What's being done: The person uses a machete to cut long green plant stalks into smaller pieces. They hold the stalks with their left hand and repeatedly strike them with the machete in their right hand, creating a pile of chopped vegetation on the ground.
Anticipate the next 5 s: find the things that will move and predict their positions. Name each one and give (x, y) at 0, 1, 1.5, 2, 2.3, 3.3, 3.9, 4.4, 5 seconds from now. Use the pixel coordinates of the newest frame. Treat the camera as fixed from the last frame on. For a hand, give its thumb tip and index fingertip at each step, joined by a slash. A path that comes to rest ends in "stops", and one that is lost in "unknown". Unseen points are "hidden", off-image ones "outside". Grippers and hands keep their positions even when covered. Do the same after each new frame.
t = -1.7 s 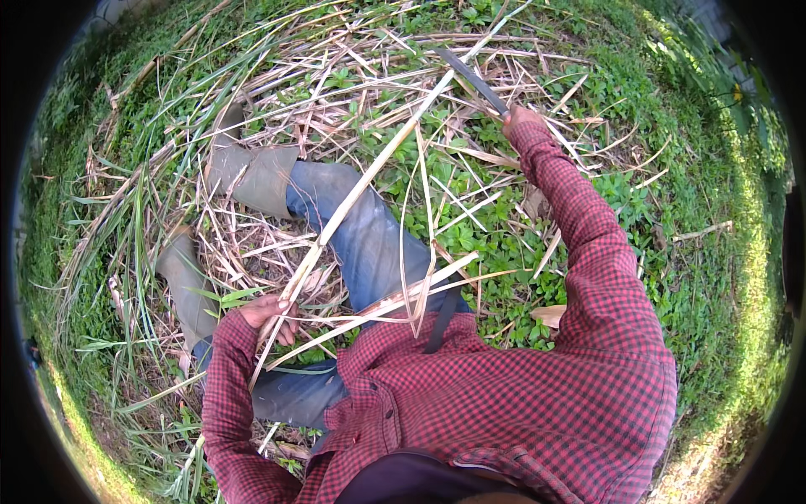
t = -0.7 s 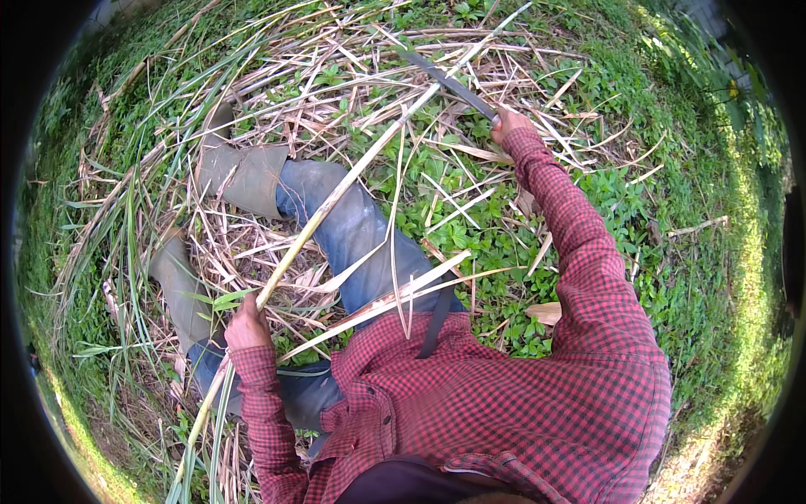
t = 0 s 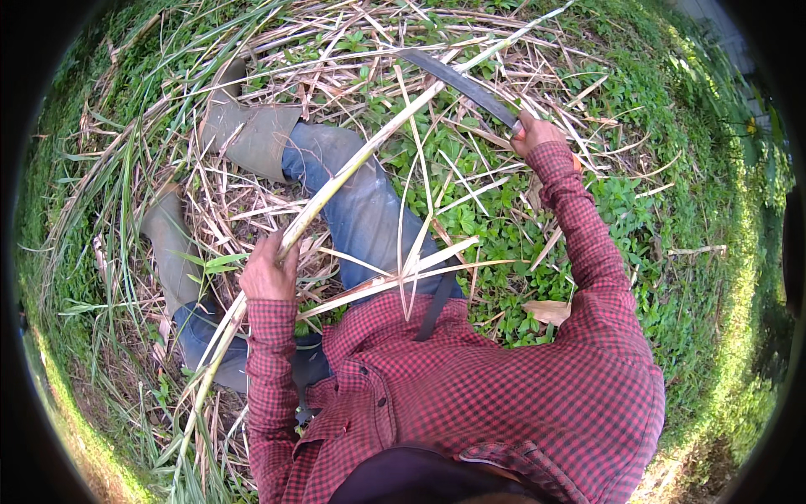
machete with orange handle: (476, 93) (439, 147) (377, 148) (476, 74) (450, 95) (496, 89) (564, 83) (417, 86) (463, 104)
long green cane stalk with leafy top: (338, 180) (286, 201) (284, 201) (310, 180) (317, 180) (357, 181) (373, 179) (318, 146) (319, 168)
left hand: (293, 248)/(277, 235) (239, 270)/(225, 257) (261, 251)/(251, 245) (250, 284)/(240, 279) (246, 300)/(238, 299) (261, 296)/(265, 319) (286, 294)/(284, 316) (223, 284)/(206, 282) (232, 277)/(220, 274)
right hand: (517, 137)/(524, 126) (513, 184)/(512, 166) (453, 173)/(455, 156) (510, 107)/(516, 102) (501, 122)/(504, 114) (503, 136)/(513, 128) (553, 107)/(560, 109) (474, 152)/(484, 132) (509, 150)/(514, 142)

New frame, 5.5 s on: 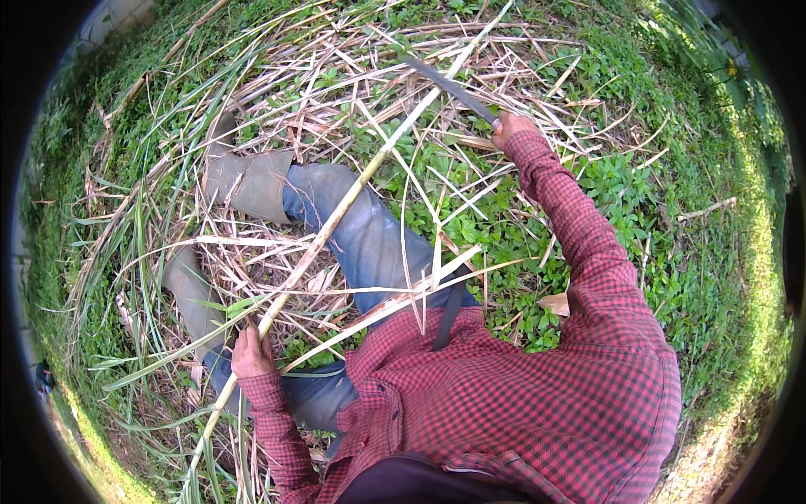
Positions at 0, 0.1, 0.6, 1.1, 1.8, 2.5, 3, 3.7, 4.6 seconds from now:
machete with orange handle: (462, 96) (494, 80) (488, 82) (468, 107) (450, 119) (480, 108) (386, 191) (362, 199) (433, 124)
long green cane stalk with leafy top: (330, 226) (339, 223) (339, 227) (338, 231) (358, 232) (344, 226) (331, 236) (327, 253) (332, 241)
left hand: (263, 335)/(253, 331) (268, 336)/(257, 335) (273, 337)/(259, 337) (276, 339)/(261, 340) (289, 338)/(290, 363) (300, 308)/(298, 315) (291, 312)/(265, 297) (288, 320)/(273, 317) (270, 347)/(258, 344)
right hand: (500, 130)/(504, 125) (516, 118)/(524, 115) (524, 114)/(529, 110) (511, 134)/(516, 133) (485, 159)/(489, 153) (490, 164)/(502, 150) (444, 237)/(448, 218) (433, 233)/(433, 213) (481, 152)/(484, 140)

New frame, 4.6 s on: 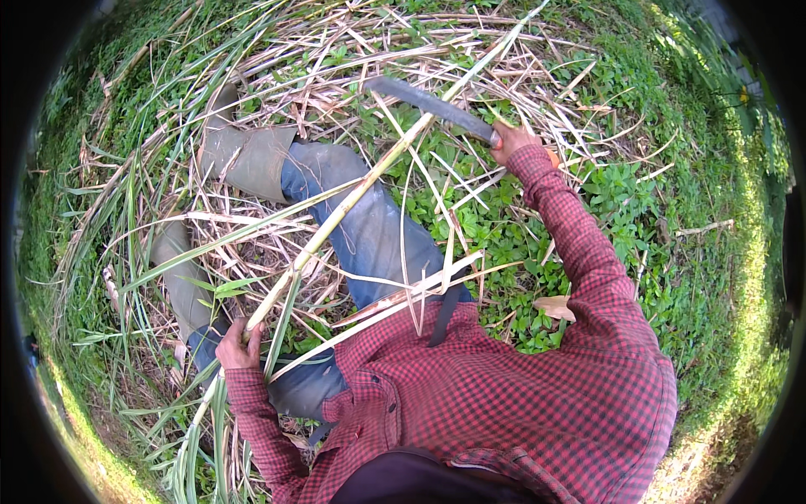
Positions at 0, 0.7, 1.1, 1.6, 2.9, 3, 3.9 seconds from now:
machete with orange handle: (448, 112) (488, 95) (440, 105) (416, 109) (429, 93) (398, 136) (465, 96)
long green cane stalk with leafy top: (332, 220) (330, 205) (325, 204) (321, 211) (285, 255) (287, 246) (327, 197)
left hand: (259, 326)/(247, 322) (254, 302)/(266, 313) (241, 322)/(245, 345) (247, 332)/(237, 326) (264, 292)/(261, 300) (270, 278)/(266, 290) (263, 290)/(262, 314)
right hand: (495, 146)/(499, 135) (499, 144)/(510, 134) (483, 151)/(486, 141) (451, 159)/(458, 146) (472, 152)/(479, 132) (457, 180)/(457, 154) (493, 147)/(501, 137)

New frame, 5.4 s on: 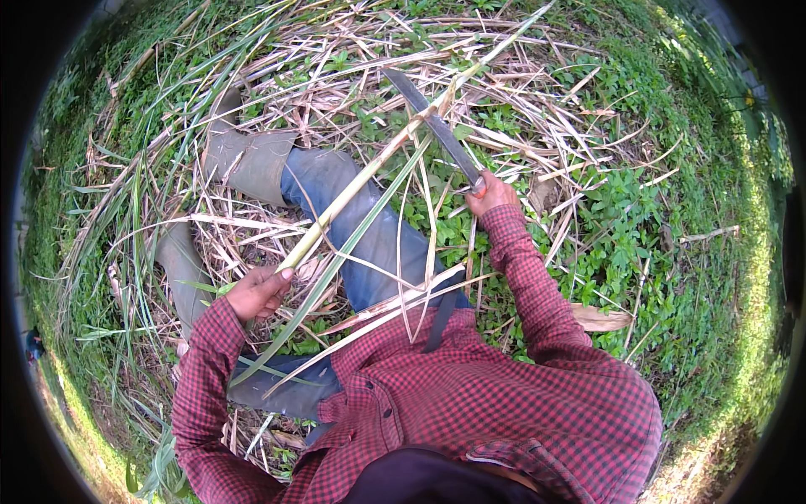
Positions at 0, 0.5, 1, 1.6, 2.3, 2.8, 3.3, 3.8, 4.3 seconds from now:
machete with orange handle: (443, 134) (472, 115) (552, 117) (442, 130) (415, 105) (446, 75) (455, 91) (466, 62) (409, 115)
long green cane stalk with leafy top: (340, 203) (371, 192) (377, 136) (317, 173) (299, 195) (299, 195) (299, 195) (285, 206) (259, 227)
long green leaf with yellowish sheath: hidden hidden hidden (248, 225) (227, 202) (189, 178) (138, 219) hidden hidden
left hand: (290, 271)/(282, 291) (282, 320)/(277, 336) (270, 280)/(258, 279) (297, 165)/(285, 161) (293, 139)/(287, 130) (268, 99)/(261, 88) (281, 237)/(244, 211) (289, 220)/(276, 220) (239, 259)/(217, 243)
right hand: (470, 193)/(479, 180) (514, 168)/(517, 158) (539, 161)/(549, 158) (465, 198)/(476, 178) (455, 150)/(463, 140) (486, 115)/(493, 109) (492, 136)/(497, 125) (486, 111)/(497, 96) (427, 179)/(440, 171)

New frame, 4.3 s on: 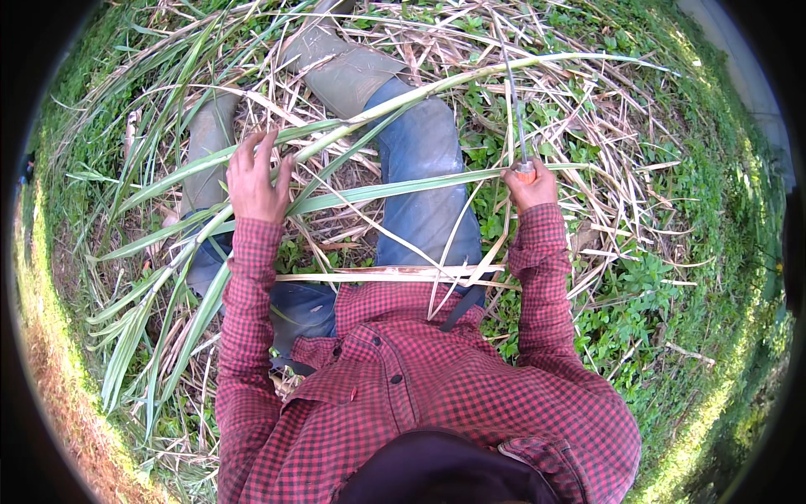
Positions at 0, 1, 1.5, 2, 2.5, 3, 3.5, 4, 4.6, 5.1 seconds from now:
machete with orange handle: (516, 107) (496, 116) (468, 119) (484, 126) (480, 124) (547, 104) (488, 152) (436, 140) (592, 127) (444, 146)
long green cane stalk with leafy top: (338, 134) (317, 131) (345, 111) (379, 103) (414, 89) (390, 106) (370, 141) (358, 130) (398, 113) (400, 139)
left hand: (288, 157)/(274, 130) (263, 182)/(285, 178) (294, 132)/(293, 139) (298, 142)/(290, 138) (300, 155)/(287, 169) (277, 152)/(276, 129) (310, 181)/(291, 181) (302, 164)/(283, 155) (278, 169)/(263, 153) (290, 187)/(272, 210)
right hand: (505, 172)/(516, 171) (481, 191)/(491, 185) (467, 197)/(481, 186) (480, 195)/(494, 190) (476, 199)/(491, 188) (506, 178)/(517, 176) (509, 235)/(526, 214) (485, 207)/(503, 190) (605, 179)/(608, 178) (497, 209)/(507, 190)

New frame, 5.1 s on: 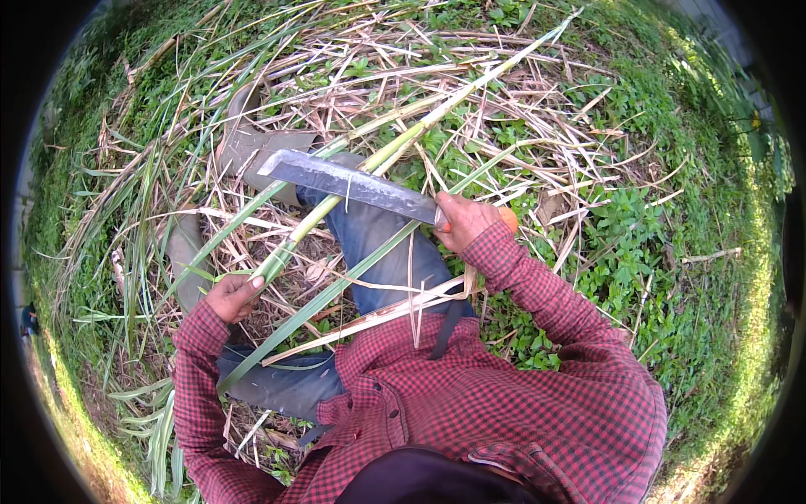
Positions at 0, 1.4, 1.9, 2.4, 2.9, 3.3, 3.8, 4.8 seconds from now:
machete with orange handle: (371, 190) (516, 118) (369, 194) (442, 135) (439, 123) (418, 151) (375, 185) (401, 184)
long green cane stalk with leafy top: (334, 200) (370, 216) (321, 206) (336, 209) (304, 174) (282, 216) (321, 169) (240, 244)
left hand: (258, 276)/(253, 301) (295, 327)/(297, 322) (260, 276)/(271, 293) (272, 285)/(284, 308) (278, 208)/(272, 192) (263, 240)/(255, 235) (273, 255)/(269, 257) (214, 271)/(206, 253)
right hand: (442, 224)/(444, 202) (522, 175)/(534, 163) (437, 234)/(440, 212) (487, 183)/(492, 171) (452, 191)/(464, 177) (426, 224)/(429, 214) (408, 255)/(418, 236) (443, 254)/(441, 241)

